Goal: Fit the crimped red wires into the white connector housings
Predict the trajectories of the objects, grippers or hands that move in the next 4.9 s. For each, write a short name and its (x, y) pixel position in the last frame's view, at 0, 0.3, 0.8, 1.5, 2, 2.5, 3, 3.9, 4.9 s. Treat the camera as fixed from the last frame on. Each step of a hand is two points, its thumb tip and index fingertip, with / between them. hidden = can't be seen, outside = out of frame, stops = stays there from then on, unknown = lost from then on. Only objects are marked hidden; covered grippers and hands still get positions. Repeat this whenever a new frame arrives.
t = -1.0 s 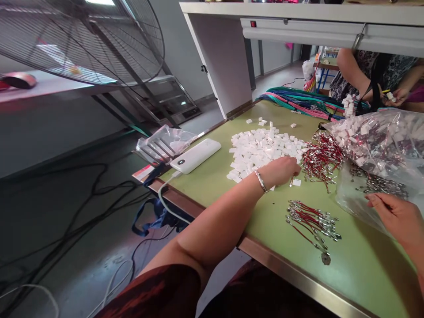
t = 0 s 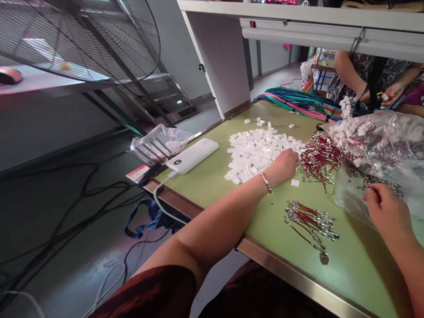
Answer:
bundle of crimped red wires: (309, 218) (309, 218) (309, 218) (327, 236) (327, 208) (309, 202) stops
crimped red wire: hidden (325, 185) (332, 198) (353, 189) (343, 199) (324, 229) (315, 212) (312, 208) (312, 220)
white connector housing: hidden hidden hidden hidden hidden hidden (292, 175) (302, 203) (305, 219)
left hand: (295, 162)/(296, 166) (317, 176)/(320, 182) (327, 199)/(324, 208) (322, 234)/(335, 212) (320, 212)/(332, 208) (299, 181)/(297, 178) (298, 178)/(299, 176) (308, 199)/(310, 199) (309, 215)/(313, 216)

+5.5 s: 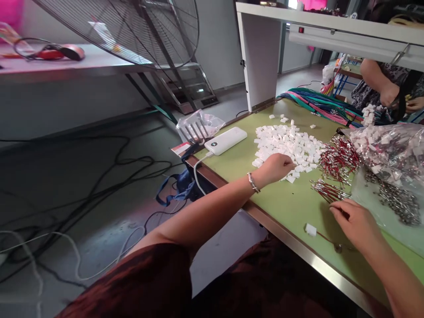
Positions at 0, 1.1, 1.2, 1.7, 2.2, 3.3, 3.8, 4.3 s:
white connector housing: hidden (328, 180) (324, 181) (324, 182) (325, 186) (305, 222) stops
crimped red wire: hidden (338, 188) (337, 188) (332, 191) (331, 195) (322, 232) stops
white connector housing: hidden hidden hidden hidden hidden hidden (315, 180) (322, 186)
left hand: (294, 164)/(292, 172) (327, 180)/(327, 177) (325, 182)/(325, 178) (328, 185)/(327, 181) (327, 190)/(328, 188) (287, 180)/(286, 178) (315, 182)/(315, 181) (322, 189)/(325, 184)
right hand: (331, 208)/(327, 210) (343, 194)/(339, 197) (344, 194)/(341, 199) (336, 193)/(333, 204) (331, 198)/(335, 209) (325, 196)/(325, 201) (333, 198)/(332, 203) (334, 197)/(332, 204)

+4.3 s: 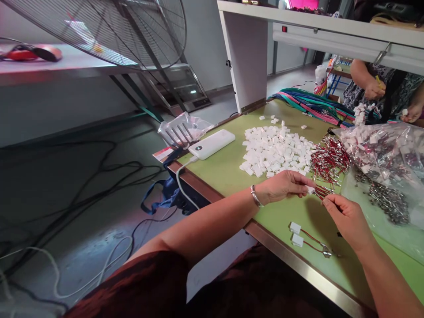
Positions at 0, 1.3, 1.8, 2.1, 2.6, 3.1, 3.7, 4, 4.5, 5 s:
white connector housing: (311, 190) (297, 219) stops
crimped red wire: (319, 196) (313, 227) stops
white connector housing: hidden hidden (290, 178) (295, 178) (299, 176) (299, 174) (304, 178) (305, 183) (307, 191) (298, 218)
crimped red wire: hidden hidden hidden hidden (307, 180) (307, 180) (309, 184) (311, 189) (311, 193) (314, 226)
left hand: (311, 192)/(315, 188) (297, 168)/(302, 167) (290, 180)/(291, 179) (295, 181)/(299, 177) (303, 177)/(299, 177) (304, 175)/(301, 176) (307, 177)/(307, 176) (309, 183)/(309, 181) (311, 191)/(308, 191) (300, 168)/(297, 172)
right hand: (324, 201)/(322, 208) (321, 200)/(319, 205) (319, 184)/(318, 186) (320, 181)/(318, 183) (315, 185)/(311, 188) (314, 186)/(309, 187) (313, 190)/(312, 197) (311, 191)/(312, 201) (308, 194)/(312, 205) (324, 202)/(319, 205)

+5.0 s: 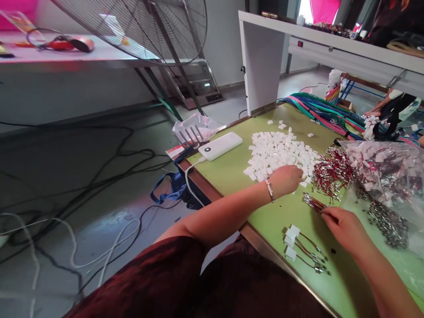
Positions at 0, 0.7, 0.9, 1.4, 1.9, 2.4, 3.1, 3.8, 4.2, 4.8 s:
white connector housing: hidden (298, 185) (299, 182) (309, 176) (313, 176) (316, 183) (302, 205) stops
crimped red wire: hidden hidden hidden (316, 188) (318, 187) (318, 192) (307, 211) (311, 216) stops
white connector housing: hidden hidden hidden hidden hidden hidden hidden (303, 180) (306, 187) (308, 193)
left hand: (301, 179)/(297, 183) (294, 193)/(299, 192) (296, 191)/(300, 191) (305, 186)/(309, 186) (311, 189)/(311, 188) (312, 199)/(311, 196) (302, 186)/(304, 182) (301, 181)/(309, 178) (311, 185)/(310, 187) (313, 189)/(310, 191)
right hand: (321, 216)/(316, 219) (314, 206)/(313, 208) (315, 203)/(313, 206) (317, 200)/(316, 205) (317, 202)/(316, 207) (317, 203)/(314, 209) (308, 217)/(306, 225) (319, 199)/(317, 203) (316, 201)/(316, 207) (318, 203)/(316, 208)

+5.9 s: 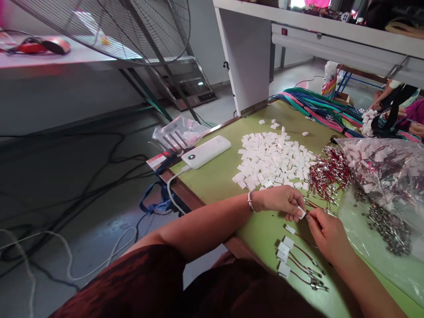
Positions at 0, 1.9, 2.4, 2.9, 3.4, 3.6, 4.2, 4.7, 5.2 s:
white connector housing: (301, 212) (290, 227) stops
crimped red wire: (307, 215) (303, 241) stops
white connector housing: hidden (301, 198) (302, 206) (295, 212) stops
crimped red wire: hidden (308, 204) (307, 208) (306, 226) stops
left hand: (305, 217)/(302, 213) (301, 206)/(307, 201) (301, 214)/(309, 210) (301, 189)/(313, 191) (297, 185)/(299, 189) (298, 189)/(304, 189) (306, 195)/(309, 194) (308, 202)/(311, 201) (308, 201)/(311, 202)
right hand: (309, 217)/(307, 224) (315, 208)/(313, 210) (313, 211)/(310, 216) (316, 211)/(314, 215) (316, 210)/(316, 213) (319, 207)/(319, 210) (315, 208)/(313, 218) (312, 212)/(316, 222) (315, 212)/(317, 222)

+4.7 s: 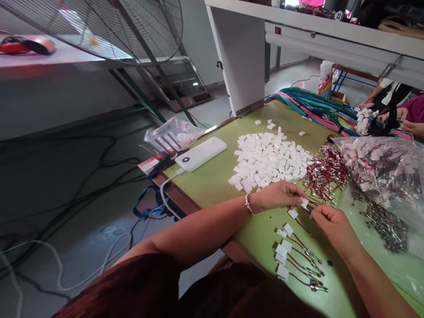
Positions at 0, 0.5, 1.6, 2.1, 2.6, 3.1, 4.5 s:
white connector housing: (304, 202) (304, 201) (302, 204) (304, 208) (294, 226) (297, 228) (297, 228)
crimped red wire: (309, 209) (310, 209) (309, 211) (309, 212) (301, 235) (311, 242) (311, 242)
white connector housing: hidden hidden hidden hidden hidden (288, 185) (303, 206)
left hand: (306, 203)/(308, 202) (306, 202)/(309, 202) (303, 204)/(307, 204) (307, 211)/(308, 208) (289, 174)/(292, 172) (290, 189)/(291, 184) (306, 208)/(303, 203)
right hand: (310, 213)/(314, 223) (313, 212)/(315, 223) (312, 215)/(314, 226) (309, 214)/(316, 227) (300, 229)/(304, 241) (315, 216)/(315, 218) (308, 218)/(315, 229)

